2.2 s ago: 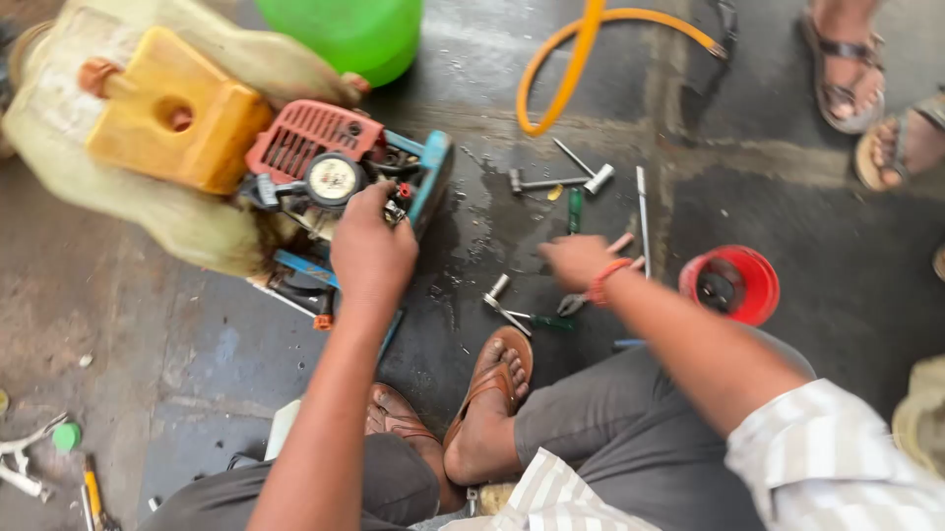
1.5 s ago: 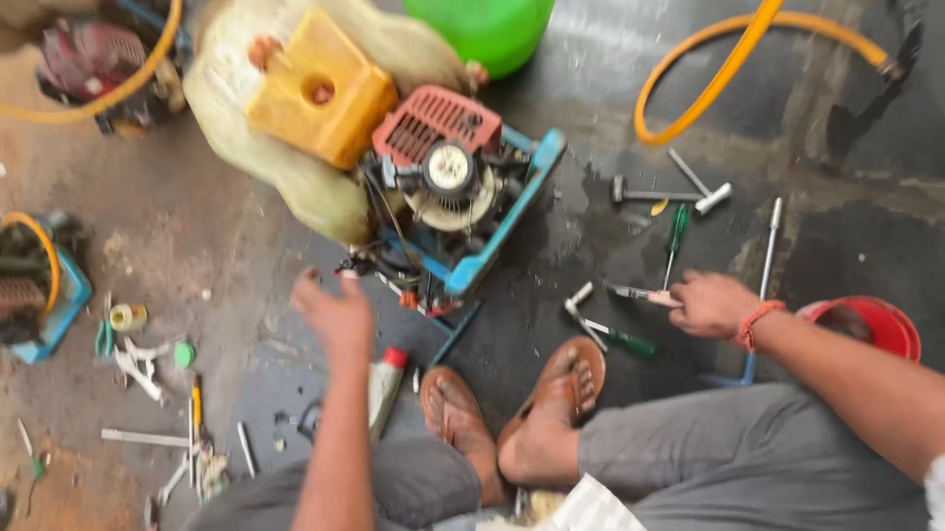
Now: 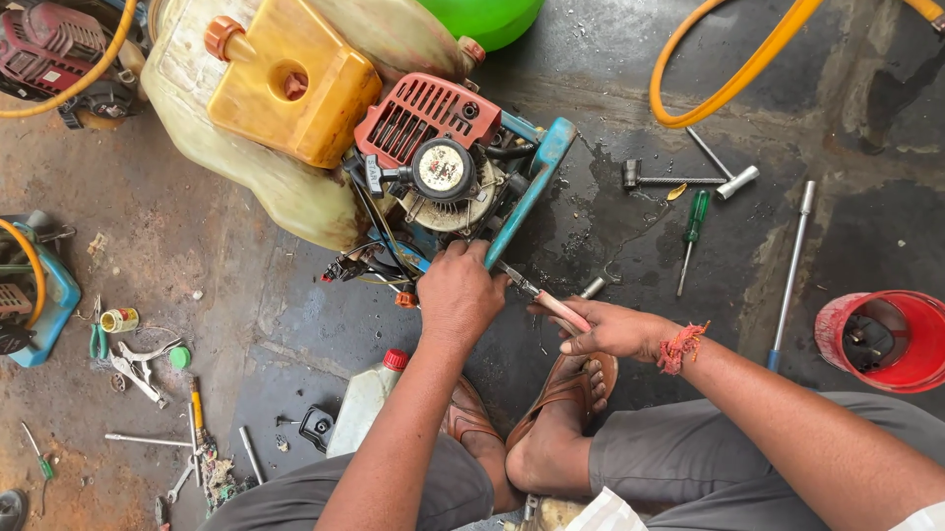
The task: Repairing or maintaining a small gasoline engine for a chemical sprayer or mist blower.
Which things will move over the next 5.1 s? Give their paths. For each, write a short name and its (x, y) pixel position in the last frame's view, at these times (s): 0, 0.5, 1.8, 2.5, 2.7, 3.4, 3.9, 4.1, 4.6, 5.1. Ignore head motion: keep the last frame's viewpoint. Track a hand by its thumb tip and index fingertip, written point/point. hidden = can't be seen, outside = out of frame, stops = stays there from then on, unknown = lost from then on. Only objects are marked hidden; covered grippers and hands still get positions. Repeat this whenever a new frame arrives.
pink-handled pliers: (543, 298) (553, 297) (597, 251) (601, 257) (603, 253) (582, 232) (607, 239) (594, 242) (597, 242) (600, 257)
left hand: (505, 282)/(485, 253) (489, 282)/(485, 253) (567, 241)/(559, 243) (549, 224)/(544, 215) (561, 220)/(557, 214) (594, 222)/(566, 225) (579, 215)/(585, 208) (553, 204)/(570, 231) (563, 206)/(582, 203) (536, 225)/(545, 215)
right hand: (562, 357)/(533, 312) (576, 347)/(547, 325) (589, 290)/(566, 269) (625, 293)/(587, 272) (623, 302)/(584, 284) (623, 305)/(606, 301) (626, 282)/(617, 213) (618, 279)/(615, 213) (618, 280)/(604, 258) (620, 306)/(608, 292)

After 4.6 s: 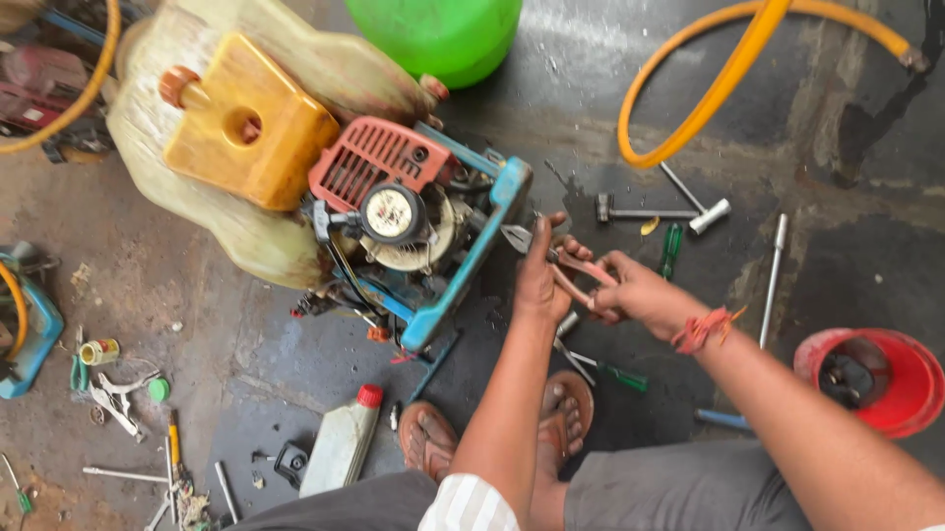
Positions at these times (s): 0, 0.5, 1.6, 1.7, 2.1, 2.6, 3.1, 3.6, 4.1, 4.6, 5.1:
pink-handled pliers: (561, 265) (560, 282) (553, 265) (552, 269) (559, 282) (559, 278) (555, 270) (565, 267) (614, 237) stops
L-shaped steel socket wrench: (567, 347) (567, 347) (567, 347) (567, 347) (567, 347) (567, 347) (567, 347) (567, 347) (554, 331) (554, 308) (501, 257)
engine sprayer with yellow tank and blue frame: (316, 162) (316, 162) (316, 162) (316, 162) (316, 162) (316, 162) (316, 162) (316, 162) (316, 162) (316, 162) (300, 151)
left hand: (538, 223)/(559, 220) (511, 243)/(521, 233) (537, 225)/(552, 234) (531, 222)/(548, 242) (515, 224)/(529, 226) (513, 226)/(533, 228) (533, 224)/(552, 246) (560, 256)/(550, 270) (498, 241)/(467, 202) (445, 225)/(451, 184) (460, 216)/(386, 167)
right hand: (594, 297)/(582, 275) (594, 326)/(583, 311) (587, 313)/(574, 273) (589, 311)/(580, 270) (598, 295)/(586, 308) (591, 298)/(559, 292) (576, 318)/(583, 247) (575, 303)/(566, 292) (526, 345)/(534, 323) (545, 282)/(544, 249) (517, 213)/(501, 212)

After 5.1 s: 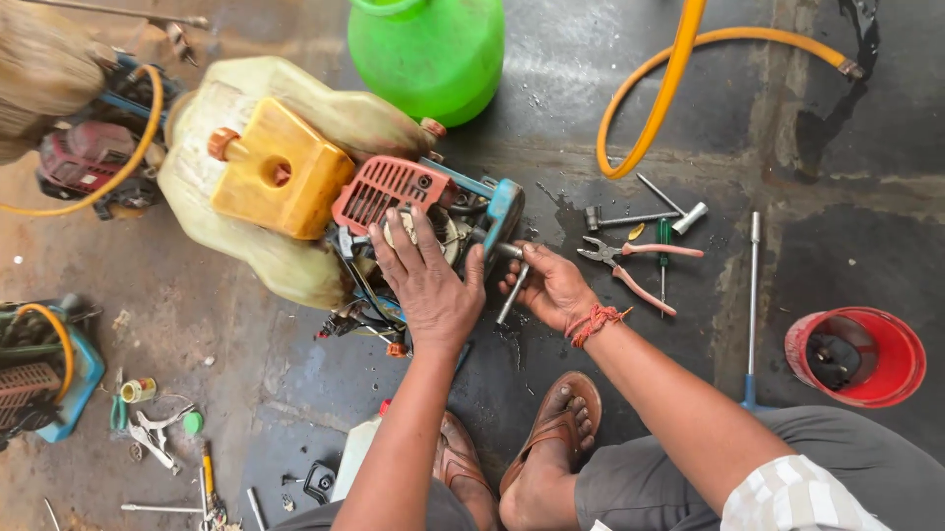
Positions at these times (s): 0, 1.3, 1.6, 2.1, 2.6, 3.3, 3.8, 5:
L-shaped steel socket wrench: (517, 277) (522, 258) (516, 264) (521, 254) (513, 270) (518, 266) (520, 270) (529, 251)
engine sprayer with yellow tank and blue frame: (340, 201) (347, 185) (346, 188) (346, 186) (350, 188) (353, 189) (359, 191) (351, 189)
left hand: (479, 249)/(411, 209) (489, 248)/(413, 201) (480, 258)/(390, 183) (486, 264)/(389, 200) (490, 262)/(387, 197) (491, 262)/(390, 199) (492, 260)/(391, 196) (485, 258)/(388, 192)
right hand: (531, 244)/(516, 244) (518, 251)/(515, 244) (520, 251)/(518, 250) (506, 249)/(505, 240) (506, 244)/(504, 245) (510, 241)/(508, 241) (497, 250)/(502, 241) (515, 252)/(509, 247)

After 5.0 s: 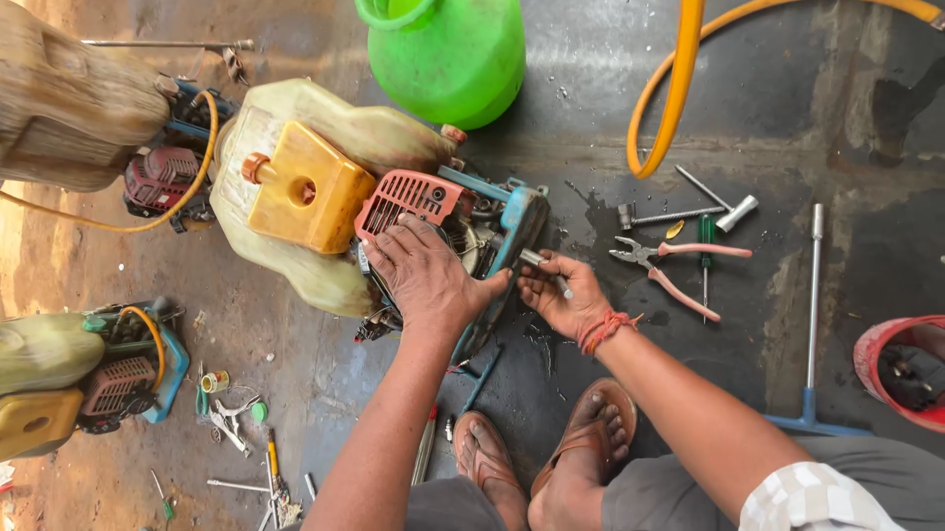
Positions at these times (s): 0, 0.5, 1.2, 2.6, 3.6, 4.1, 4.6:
L-shaped steel socket wrench: (549, 273) (532, 265) (533, 262) (525, 264) (540, 279) (539, 267) (529, 265)
right hand: (546, 262)/(539, 256) (526, 270)/(532, 257) (528, 267)/(538, 248) (528, 252)/(533, 242) (530, 262)/(533, 242) (530, 262)/(539, 241) (532, 278)/(535, 247)

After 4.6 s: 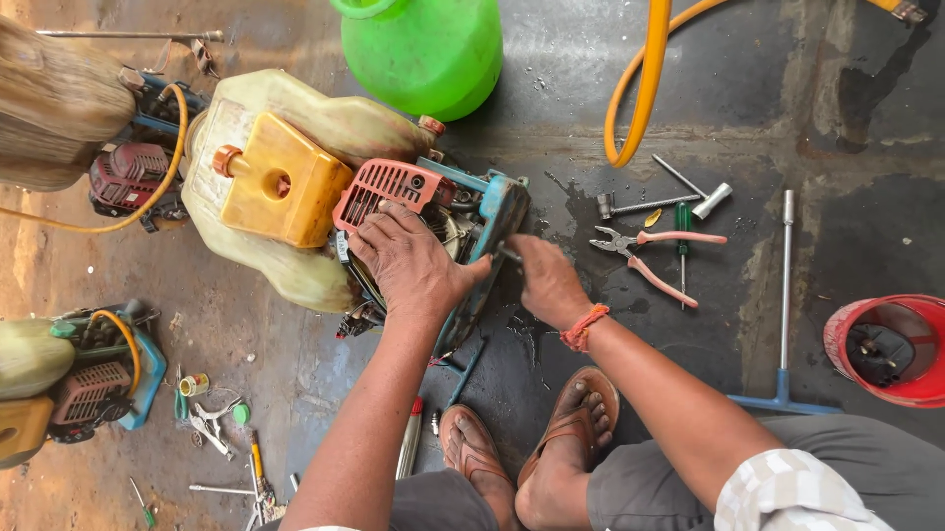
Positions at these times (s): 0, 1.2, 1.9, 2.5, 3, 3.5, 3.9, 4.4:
L-shaped steel socket wrench: (511, 254) (574, 304) (619, 334) (709, 269) (708, 249) (533, 323) (517, 310) (533, 323)
engine sprayer with yellow tank and blue frame: (341, 207) (299, 237) (299, 237) (299, 237) (299, 237) (299, 237) (318, 215) (341, 218)
left hand: (490, 264)/(380, 202) (542, 320)/(504, 273) (577, 328)/(576, 311) (873, 370)/(864, 346) (712, 375)/(705, 363) (386, 343)/(379, 341) (425, 312)/(422, 313) (439, 311)/(428, 331)
right hand: (514, 267)/(517, 236) (570, 299)/(583, 296) (623, 319)/(629, 312) (659, 262)/(668, 252) (678, 275)/(685, 235) (535, 310)/(530, 290) (536, 280)/(520, 286) (542, 287)/(535, 298)

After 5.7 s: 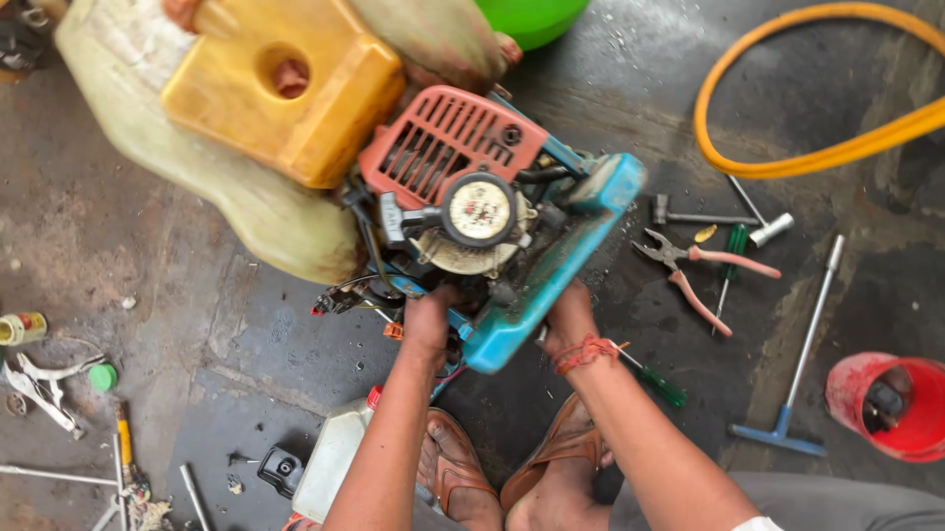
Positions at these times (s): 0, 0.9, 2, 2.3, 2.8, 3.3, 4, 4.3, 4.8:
pink-handled pliers: (690, 267) (690, 267) (690, 267) (690, 267) (690, 267) (690, 267) (690, 267) (691, 265) (661, 303)
L-shaped steel socket wrench: (545, 330) (572, 298) (617, 295) stops
engine sprayer with yellow tank and blue frame: (366, 148) (355, 147) (383, 149) (380, 147) (369, 149) (351, 145) (392, 146) stops
left hand: (460, 296)/(466, 282) (454, 295)/(465, 280) (451, 298)/(455, 284) (443, 289)/(426, 258) (440, 274)/(412, 255) (437, 267)/(418, 259) (552, 360)/(500, 306) (503, 315)/(495, 280) (526, 312)/(512, 266)
right hand: (549, 269)/(534, 267) (564, 266)/(562, 268) (455, 107)/(478, 87) (484, 63)/(471, 108) (510, 51)/(463, 68) (660, 152)/(651, 129) (614, 288)/(638, 259) (655, 277)/(686, 262) (627, 343)/(621, 330)

